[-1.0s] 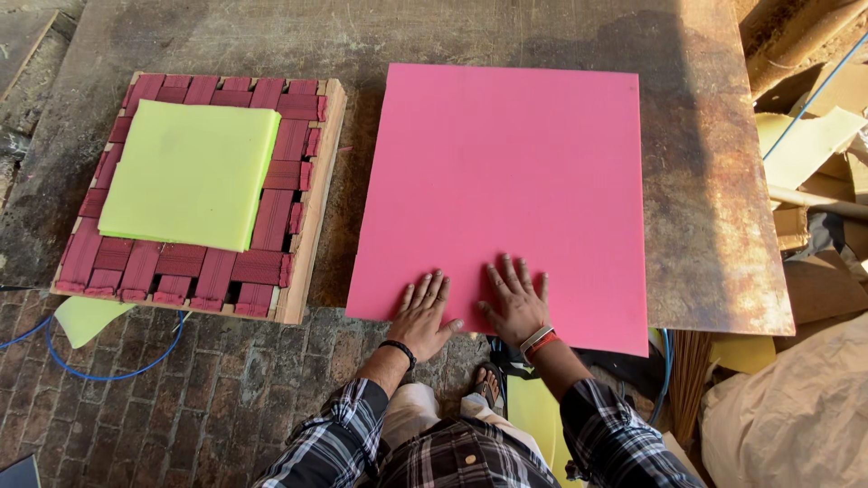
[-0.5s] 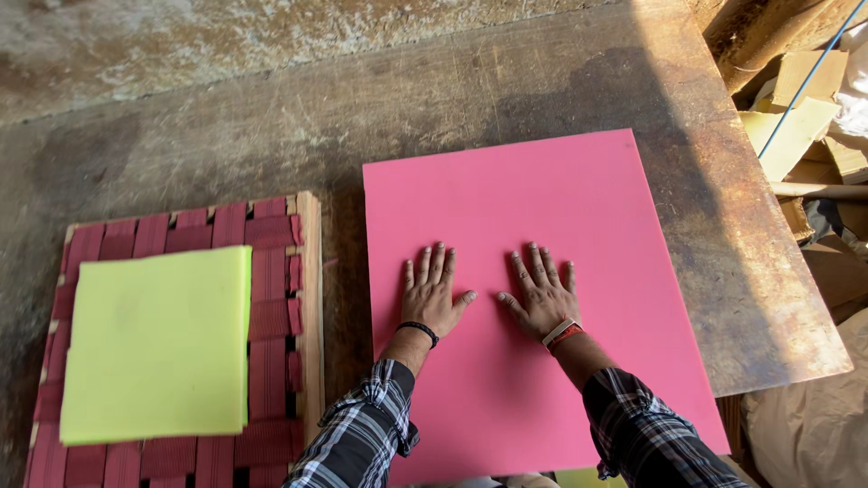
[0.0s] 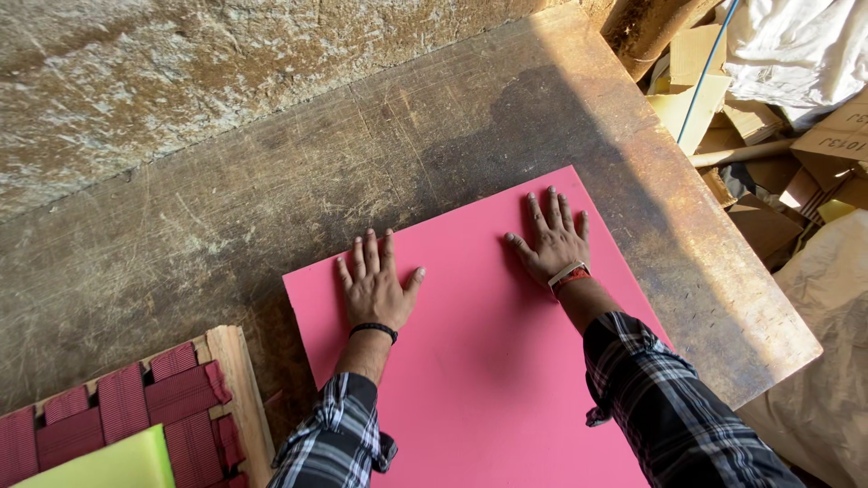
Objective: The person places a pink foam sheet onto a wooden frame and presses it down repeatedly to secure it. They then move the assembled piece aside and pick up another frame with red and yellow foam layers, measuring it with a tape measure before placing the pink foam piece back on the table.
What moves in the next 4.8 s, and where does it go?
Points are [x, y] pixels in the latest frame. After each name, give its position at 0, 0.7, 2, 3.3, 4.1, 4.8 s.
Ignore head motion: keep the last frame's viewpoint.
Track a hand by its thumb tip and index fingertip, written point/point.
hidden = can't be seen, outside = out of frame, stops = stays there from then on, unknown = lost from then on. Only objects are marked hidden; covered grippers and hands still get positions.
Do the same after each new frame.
left hand: [421, 269]/[384, 231] [418, 280]/[381, 244] outside outside outside outside
right hand: [507, 234]/[532, 193] [516, 265]/[535, 218] outside outside outside/[66, 482] outside

